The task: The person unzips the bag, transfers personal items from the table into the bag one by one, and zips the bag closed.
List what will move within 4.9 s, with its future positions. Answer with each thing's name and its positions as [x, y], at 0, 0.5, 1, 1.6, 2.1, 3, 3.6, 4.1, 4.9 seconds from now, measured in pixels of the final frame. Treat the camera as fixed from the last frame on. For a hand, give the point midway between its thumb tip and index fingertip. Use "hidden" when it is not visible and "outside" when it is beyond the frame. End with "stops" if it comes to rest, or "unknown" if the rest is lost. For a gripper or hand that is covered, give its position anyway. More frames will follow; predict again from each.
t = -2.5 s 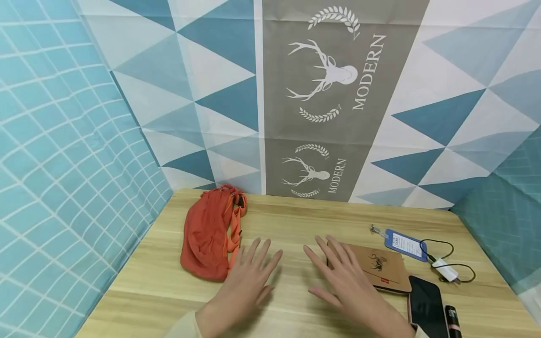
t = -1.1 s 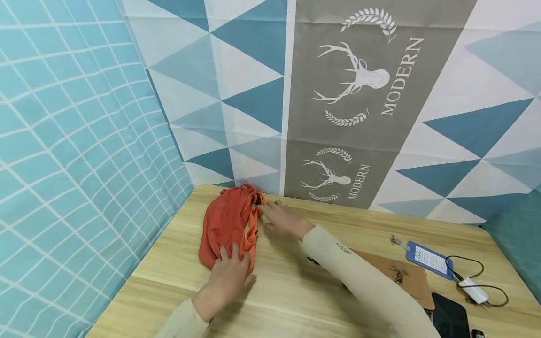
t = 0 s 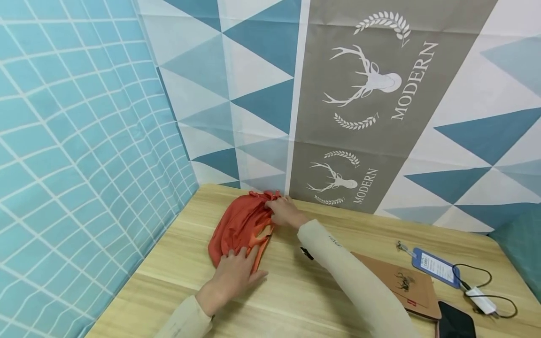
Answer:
red-orange waist bag: [243, 226] [250, 226] [261, 229] [274, 233] [278, 239] [289, 253] [293, 256] stops
left hand: [256, 261] [252, 249] [246, 257] [250, 259] [260, 254] [273, 268] [319, 302] [316, 296] [311, 281]
right hand: [264, 212] [277, 216] [293, 224] [306, 239] [317, 251] [327, 285] [320, 304] [321, 299] [329, 289]

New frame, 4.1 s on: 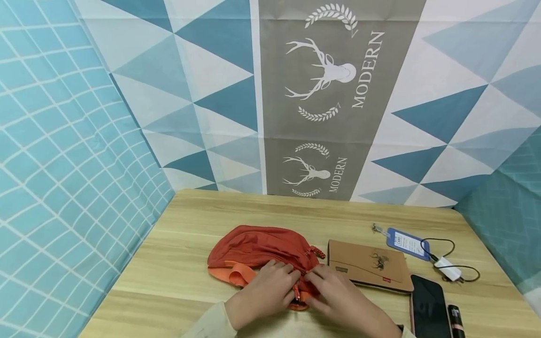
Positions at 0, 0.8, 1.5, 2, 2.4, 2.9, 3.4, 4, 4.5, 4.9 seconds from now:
red-orange waist bag: [265, 253] [265, 255] [270, 256] [271, 258] [272, 260] [274, 260] [270, 258] [271, 260] [282, 259] [281, 263]
left hand: [294, 288] [286, 274] [272, 268] [258, 267] [238, 266] [219, 262] [206, 259] [231, 267] [257, 266] [262, 267]
right hand: [298, 290] [304, 279] [310, 278] [311, 280] [311, 280] [314, 276] [318, 271] [314, 275] [316, 273] [290, 286]

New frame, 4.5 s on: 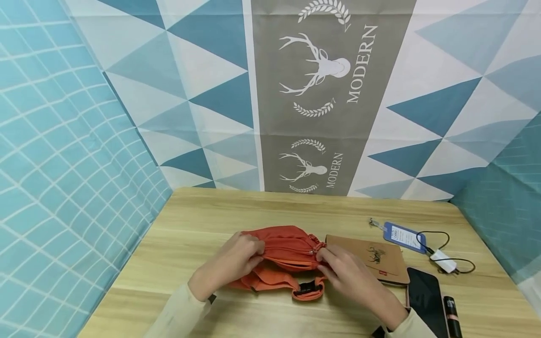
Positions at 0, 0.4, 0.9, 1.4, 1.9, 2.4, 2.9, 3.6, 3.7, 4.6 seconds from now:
red-orange waist bag: [279, 254] [277, 258] [276, 259] stops
left hand: [254, 262] [258, 263] [257, 257] [254, 240] [252, 227] [258, 234] [258, 236] stops
right hand: [312, 269] [286, 282] [267, 281] [270, 305] [274, 302] [275, 293] [314, 266] [349, 260] [358, 262] [429, 307]

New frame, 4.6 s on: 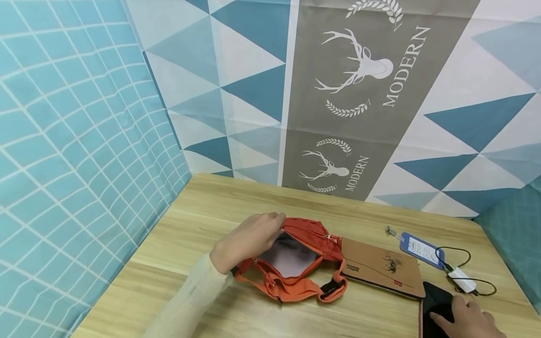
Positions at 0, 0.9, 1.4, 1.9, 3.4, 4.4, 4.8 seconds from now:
smartphone in pink case: [437, 310] [446, 318] [448, 311] [451, 295] [336, 254] [299, 268] [294, 269]
right hand: [444, 322] [443, 317] [437, 308] [451, 281] [326, 254] [298, 269] [295, 270]

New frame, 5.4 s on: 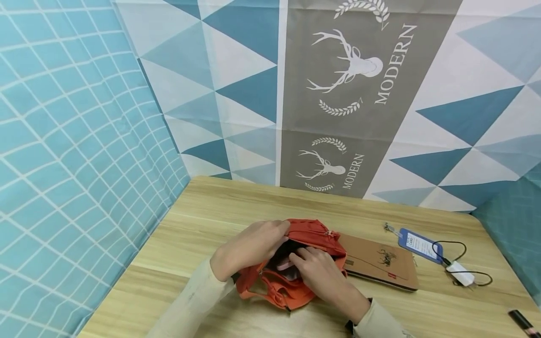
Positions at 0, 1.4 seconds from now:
right hand: [290, 263] [300, 272]

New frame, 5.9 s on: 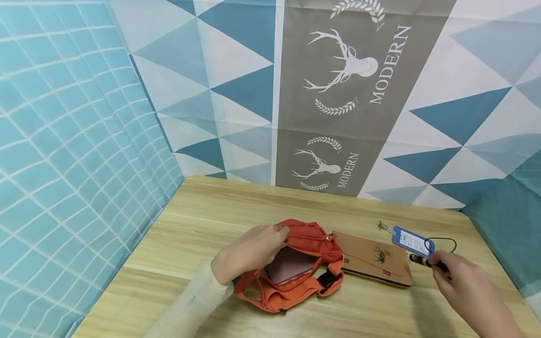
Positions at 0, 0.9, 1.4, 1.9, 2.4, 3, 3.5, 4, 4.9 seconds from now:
black cosmetic tube with pink band: [427, 262] [364, 253] [330, 257] [305, 261] [288, 269] [293, 263] [304, 264] stops
right hand: [432, 271] [365, 260] [335, 264] [313, 266] [300, 274] [299, 286] [290, 292] [300, 287] [396, 239]

